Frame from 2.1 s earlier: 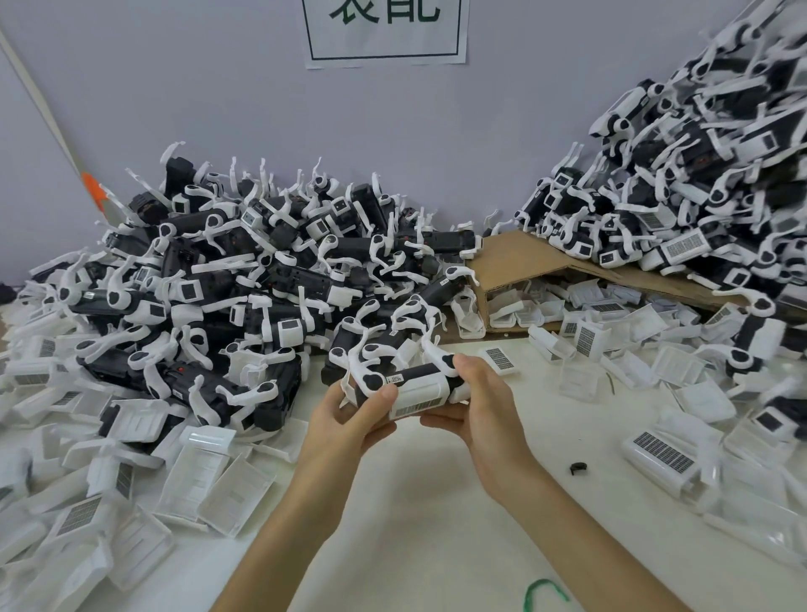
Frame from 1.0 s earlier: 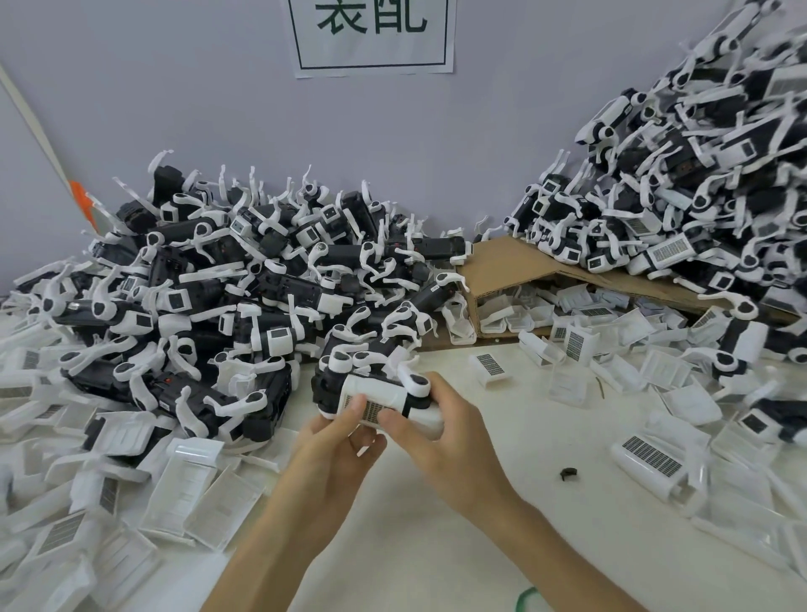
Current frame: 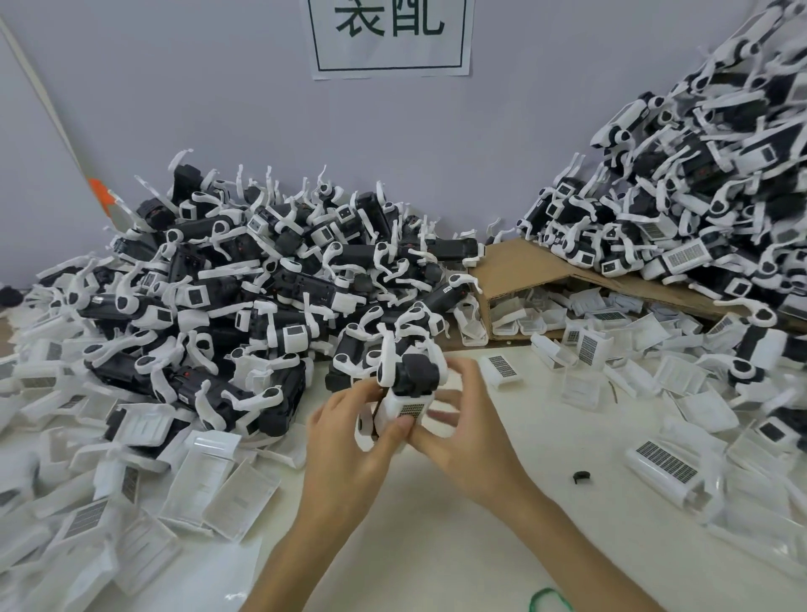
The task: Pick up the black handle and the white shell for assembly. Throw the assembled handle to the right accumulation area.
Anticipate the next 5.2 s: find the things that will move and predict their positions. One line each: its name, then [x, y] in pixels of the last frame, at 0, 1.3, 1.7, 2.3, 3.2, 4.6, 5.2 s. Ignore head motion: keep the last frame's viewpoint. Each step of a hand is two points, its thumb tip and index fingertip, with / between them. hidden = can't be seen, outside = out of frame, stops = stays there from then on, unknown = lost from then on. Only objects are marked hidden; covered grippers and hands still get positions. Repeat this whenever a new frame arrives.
black handle with white shell fitted: [406, 385] [530, 424] hidden hidden hidden hidden hidden
black handle with white legs: [416, 321] [416, 321] [416, 321] [416, 321] [403, 311] [386, 387] [395, 393]
white shell with black grid: [502, 368] [502, 368] [502, 368] [502, 368] hidden [503, 397] [465, 379]
left hand: [410, 411]/[401, 387] [406, 447]/[374, 383] unknown
right hand: [392, 422]/[424, 359] [560, 462]/[530, 449] unknown

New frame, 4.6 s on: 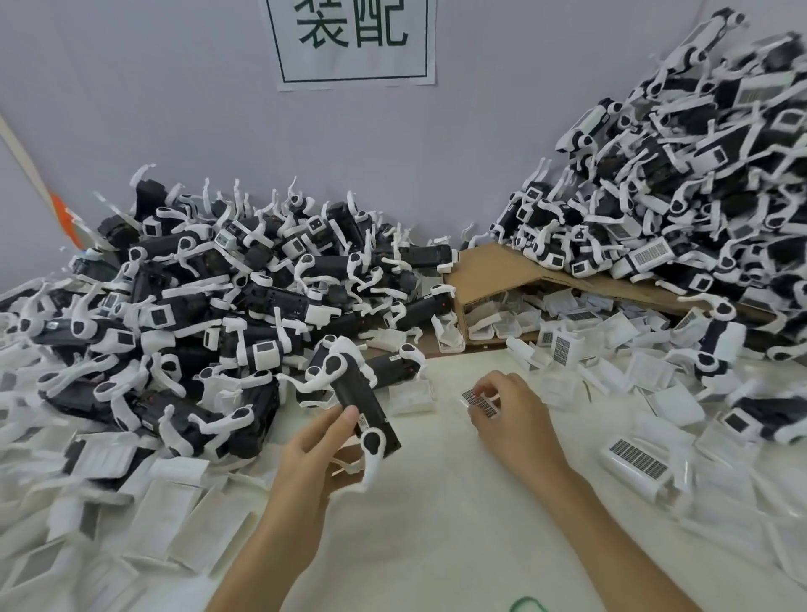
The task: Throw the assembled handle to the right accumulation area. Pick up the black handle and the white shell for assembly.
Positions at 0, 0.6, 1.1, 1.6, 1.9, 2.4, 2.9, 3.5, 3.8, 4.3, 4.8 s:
black handle with white legs: [359, 401] [368, 406] [385, 416] [385, 416] [381, 424] [377, 419] [377, 422] [343, 425] [350, 419] [357, 420] [376, 439]
white shell with black grid: [480, 403] [440, 387] [403, 403] [400, 407] [397, 414] [393, 411] [391, 417] [346, 425] [354, 425] [364, 430] [379, 454]
left hand: [359, 415]/[371, 412] [365, 419]/[384, 422] [382, 425]/[399, 410] [387, 427]/[398, 412] [379, 431]/[400, 417] [376, 432]/[396, 411] [381, 435]/[399, 414] [370, 417]/[382, 398] [371, 421]/[386, 411] [362, 421]/[383, 404] [383, 430]/[402, 419]
right hand: [471, 405]/[472, 395] [438, 380]/[440, 383] [401, 404]/[412, 403] [399, 407]/[405, 404] [394, 414]/[402, 413] [398, 412]/[399, 407] [395, 415]/[400, 419] [369, 444]/[366, 407] [360, 440]/[367, 400] [364, 441]/[365, 398] [401, 402]/[394, 408]

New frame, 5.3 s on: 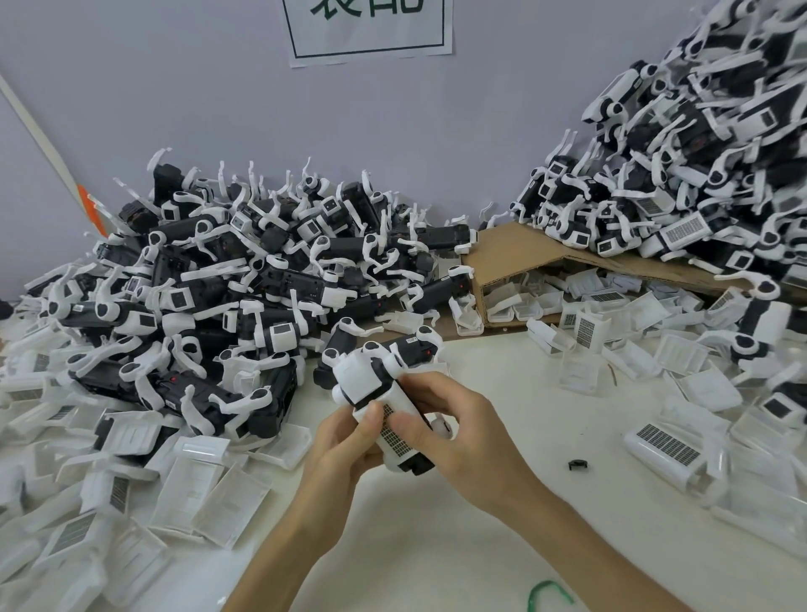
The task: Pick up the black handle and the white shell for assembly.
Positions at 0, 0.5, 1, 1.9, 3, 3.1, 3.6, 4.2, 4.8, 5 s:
black handle with white legs: [382, 410] [385, 412] [393, 408] [378, 408] [403, 393] [403, 393] [388, 401] [384, 388] [376, 383] [395, 396]
white shell with black grid: [393, 427] [395, 426] [403, 417] [379, 416] [417, 393] [418, 393] [398, 411] [387, 388] [383, 395] [389, 414]
left hand: [385, 397]/[412, 396] [375, 398]/[408, 407] [388, 396]/[420, 405] [385, 388]/[420, 406] [435, 434]/[414, 373] [434, 433]/[419, 378] [407, 402]/[419, 388] [386, 398]/[408, 373] [398, 403]/[391, 380] [385, 425]/[384, 379]
right hand: [389, 414]/[387, 379] [369, 441]/[377, 398] [381, 422]/[383, 392] [374, 436]/[373, 404] [413, 391]/[391, 389] [418, 391]/[392, 388] [386, 433]/[393, 383] [407, 405]/[399, 387] [392, 422]/[398, 363] [403, 419]/[405, 342]

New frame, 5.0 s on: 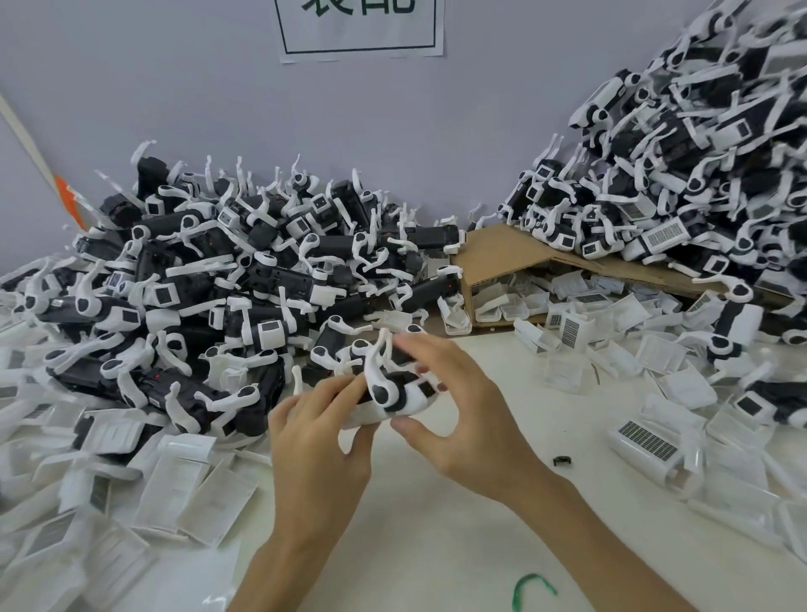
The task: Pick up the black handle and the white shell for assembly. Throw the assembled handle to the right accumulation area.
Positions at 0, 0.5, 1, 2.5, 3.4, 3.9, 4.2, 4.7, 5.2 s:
black handle with white legs: [385, 394] [388, 396] [388, 396] [540, 417] hidden hidden hidden hidden hidden
white shell with black grid: [378, 411] [385, 412] [388, 411] [551, 407] hidden hidden hidden hidden hidden
black handle with white legs: [394, 348] [394, 348] [394, 348] [394, 348] [394, 348] [394, 348] [384, 348] [371, 345] [319, 378]
white shell with black grid: [418, 377] [418, 377] [418, 377] [418, 377] [418, 377] [418, 377] [418, 377] [416, 389] [415, 402]
left hand: [373, 422]/[374, 377] [389, 420]/[383, 377] [396, 426]/[376, 384] [393, 429]/[387, 391] [391, 417]/[388, 377] [389, 439]/[380, 392] [390, 435]/[385, 393] [377, 386]/[397, 380] [328, 377]/[341, 372]
right hand: [392, 416]/[395, 340] [391, 417]/[398, 374] [396, 421]/[404, 375] [569, 437]/[554, 428] [472, 316]/[469, 288] [423, 389]/[443, 334] [409, 336]/[408, 336] [398, 374]/[424, 337] [426, 410]/[412, 388]

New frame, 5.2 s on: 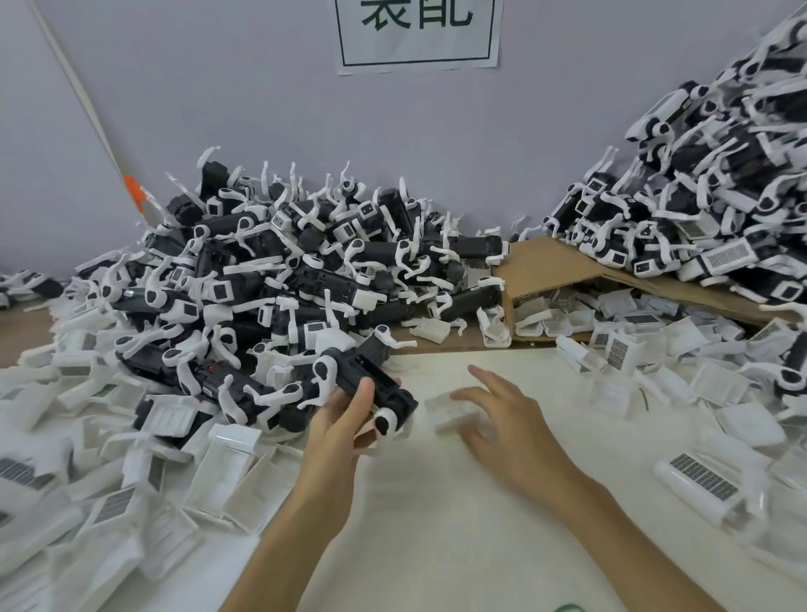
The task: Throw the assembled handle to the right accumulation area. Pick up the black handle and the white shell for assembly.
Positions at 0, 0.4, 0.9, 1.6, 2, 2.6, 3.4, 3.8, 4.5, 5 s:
black handle with white legs: [366, 382] [383, 394] [409, 407] [421, 418] [420, 417] [421, 411] [426, 403] [428, 423] [425, 403] [395, 390]
white shell with black grid: [451, 413] [464, 389] [459, 401] [433, 412] [431, 411] [425, 403] [427, 404] [416, 438] [421, 411] [406, 399]
left hand: [372, 382]/[382, 378] [365, 378]/[395, 391] [399, 391]/[426, 393] [410, 397]/[439, 403] [412, 403]/[445, 409] [392, 391]/[430, 404] [437, 420]/[445, 394] [437, 442]/[432, 423] [433, 423]/[409, 378] [426, 413]/[426, 393]
right hand: [463, 423]/[450, 398] [458, 409]/[471, 373] [453, 393]/[459, 345] [433, 404]/[441, 402] [440, 398]/[439, 400] [432, 394]/[416, 395] [425, 402]/[414, 399] [426, 441]/[428, 363] [427, 426]/[441, 382] [415, 419]/[434, 381]

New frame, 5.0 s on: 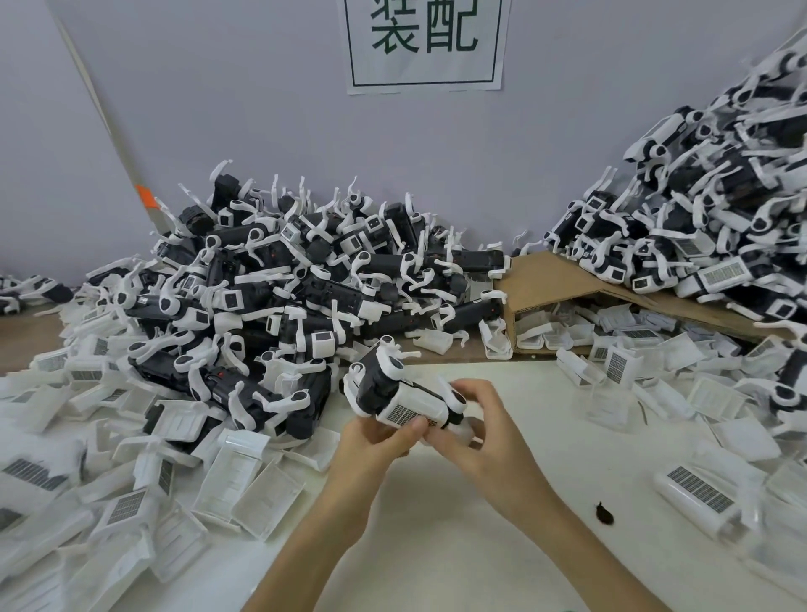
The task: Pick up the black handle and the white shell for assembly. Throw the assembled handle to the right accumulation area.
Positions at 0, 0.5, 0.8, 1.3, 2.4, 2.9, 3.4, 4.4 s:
black handle with white legs: [403, 397] [394, 398] [394, 396] [437, 412] [478, 470] [636, 375] outside hidden
white shell with black grid: [411, 408] [389, 398] [401, 417] [421, 417] [462, 468] [608, 357] hidden hidden
left hand: [431, 421]/[431, 402] [395, 393]/[414, 390] [420, 415]/[395, 402] [433, 423]/[408, 378] [360, 394]/[397, 397] unknown
right hand: [420, 427]/[438, 391] [428, 426]/[423, 386] [430, 436]/[452, 347] [433, 423]/[473, 343] [492, 456]/[502, 457] [646, 375]/[624, 376] [555, 236]/[542, 211] [483, 312]/[483, 295]

